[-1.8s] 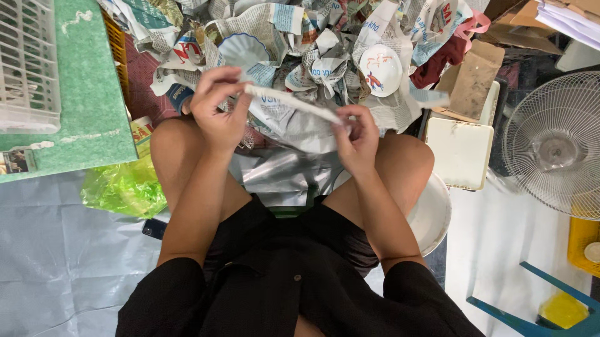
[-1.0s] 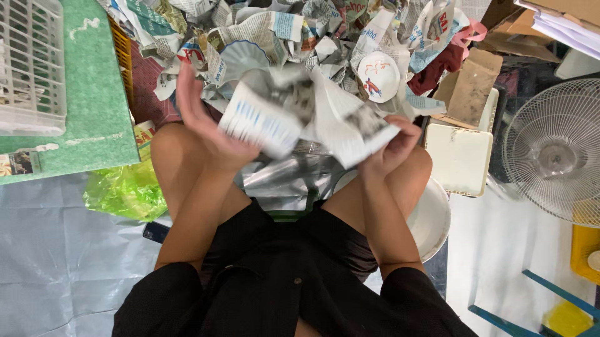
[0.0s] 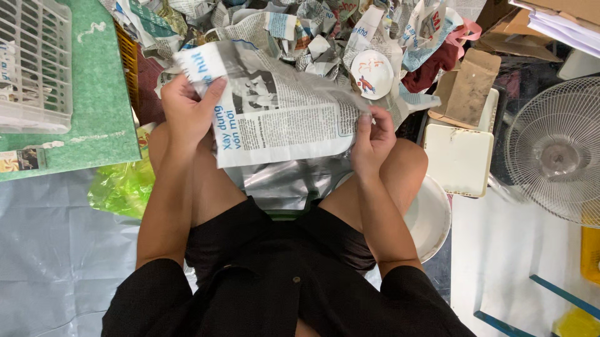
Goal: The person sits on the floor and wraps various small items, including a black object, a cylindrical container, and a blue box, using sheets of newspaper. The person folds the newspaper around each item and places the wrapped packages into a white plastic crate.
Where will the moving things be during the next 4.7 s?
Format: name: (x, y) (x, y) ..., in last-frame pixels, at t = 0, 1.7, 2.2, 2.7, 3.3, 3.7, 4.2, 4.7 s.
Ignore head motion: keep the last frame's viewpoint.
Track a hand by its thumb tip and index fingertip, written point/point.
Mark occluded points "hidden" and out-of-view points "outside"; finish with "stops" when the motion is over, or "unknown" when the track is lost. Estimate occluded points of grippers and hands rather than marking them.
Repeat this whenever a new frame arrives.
newspaper sheet with blue headline: (277, 108) (277, 146) (285, 143) (222, 196) (220, 210) (216, 222) (223, 216) (224, 206)
blue ribbed cup: hidden hidden (205, 162) (246, 162) (196, 171) (199, 184) (196, 187) (193, 183)
left hand: (225, 82)/(211, 63) (275, 121)/(280, 110) (281, 113)/(273, 114) (193, 172)/(194, 163) (194, 204)/(172, 184) (200, 201)/(176, 155) (207, 206)/(185, 177) (207, 214)/(176, 179)

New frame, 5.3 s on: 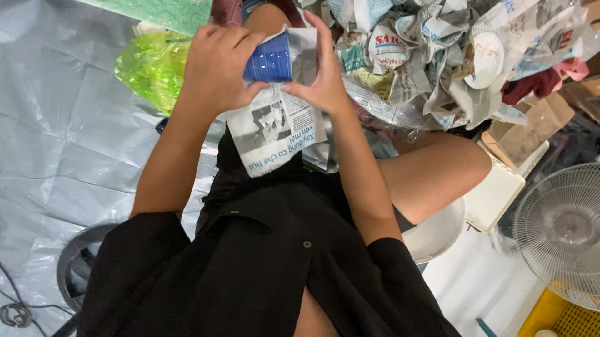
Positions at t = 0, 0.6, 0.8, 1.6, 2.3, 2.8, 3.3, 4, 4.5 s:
newspaper sheet with blue headline: (277, 105) (289, 106) (284, 105) (282, 102) (284, 92) (284, 77) (290, 82) (264, 53) (285, 71)
blue ribbed cup: (267, 60) (271, 81) (271, 76) (273, 69) (287, 65) hidden hidden hidden hidden
left hand: (267, 87)/(262, 39) (272, 102)/(264, 60) (272, 100)/(268, 47) (271, 95)/(262, 39) (281, 89)/(271, 29) (277, 82)/(269, 39) (291, 96)/(283, 58) (259, 72)/(251, 25) (279, 92)/(274, 65)
right hand: (279, 89)/(311, 13) (290, 101)/(285, 52) (281, 98)/(286, 44) (289, 87)/(289, 76) (299, 72)/(284, 34) (294, 82)/(279, 42) (309, 91)/(286, 50) (286, 70)/(271, 27) (298, 85)/(292, 33)

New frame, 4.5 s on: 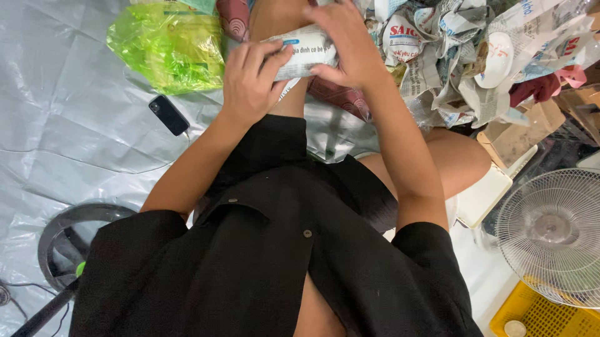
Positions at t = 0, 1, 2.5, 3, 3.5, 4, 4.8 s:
newspaper sheet with blue headline: (300, 54) (288, 85) (297, 73) (369, 60) outside outside outside
left hand: (291, 77)/(290, 47) (285, 93)/(272, 60) (269, 37)/(291, 35) (350, 26)/(359, 25) outside (447, 2)/outside outside
right hand: (312, 71)/(311, 13) (294, 114)/(316, 79) (317, 100)/(312, 84) (344, 90)/(404, 40) (495, 2)/outside outside outside

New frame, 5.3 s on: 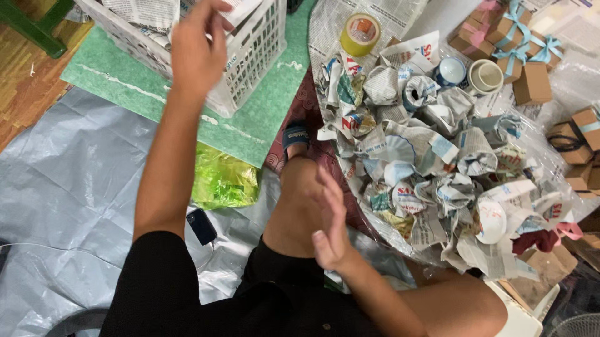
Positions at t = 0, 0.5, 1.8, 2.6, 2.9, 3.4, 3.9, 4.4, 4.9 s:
newspaper sheet with blue headline: hidden (242, 25) (429, 246) (422, 229) (431, 235) (418, 215) (427, 214) (434, 210) (424, 216)
left hand: (220, 23)/(230, 11) (239, 47)/(246, 41) (441, 239)/(442, 230) (409, 202)/(401, 199) (417, 241)/(430, 235) (424, 252)/(438, 253) (416, 238)/(427, 238) (424, 238)/(422, 228) (387, 168)/(389, 169)
right hand: (317, 233)/(327, 187) (292, 214)/(296, 176) (401, 256)/(435, 233) (446, 244)/(453, 255) (453, 240)/(458, 241) (446, 249)/(423, 230) (442, 240)/(438, 227) (402, 249)/(421, 259) (492, 249)/(505, 262)

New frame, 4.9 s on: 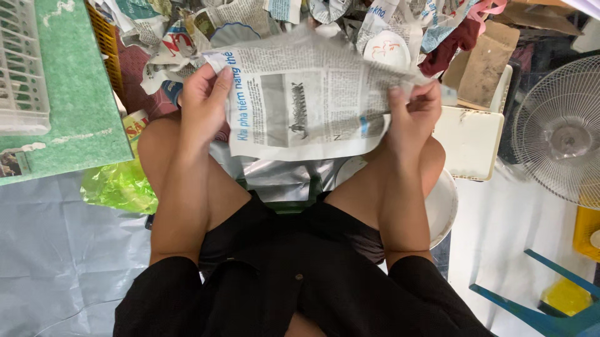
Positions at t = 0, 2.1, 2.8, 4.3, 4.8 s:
newspaper sheet with blue headline: (305, 98) (297, 113) (259, 190) (243, 195) (242, 187)
small blue and white patterned cup: hidden hidden (300, 151) (226, 193) (234, 195)
left hand: (229, 69)/(237, 67) (264, 92)/(258, 89) (205, 186)/(204, 178) (194, 238)/(204, 225) (208, 238)/(217, 241)
right hand: (393, 88)/(410, 95) outside (293, 181)/(312, 183) (238, 225)/(221, 225) (239, 220)/(221, 211)

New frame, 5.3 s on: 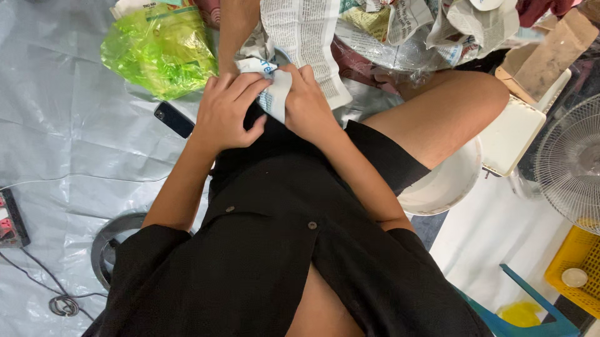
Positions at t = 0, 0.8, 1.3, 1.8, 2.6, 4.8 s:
newspaper sheet with blue headline: (292, 54) (287, 46) (283, 38) (282, 47) (266, 76) hidden
left hand: (263, 119)/(267, 82) (258, 90)/(248, 90) (245, 93)/(230, 66) (280, 104)/(242, 69) (286, 100)/(270, 73) unknown
right hand: (278, 104)/(270, 84) (289, 89)/(284, 80) (249, 115)/(248, 85) (263, 123)/(250, 97) (275, 99)/(260, 74) (368, 32)/outside

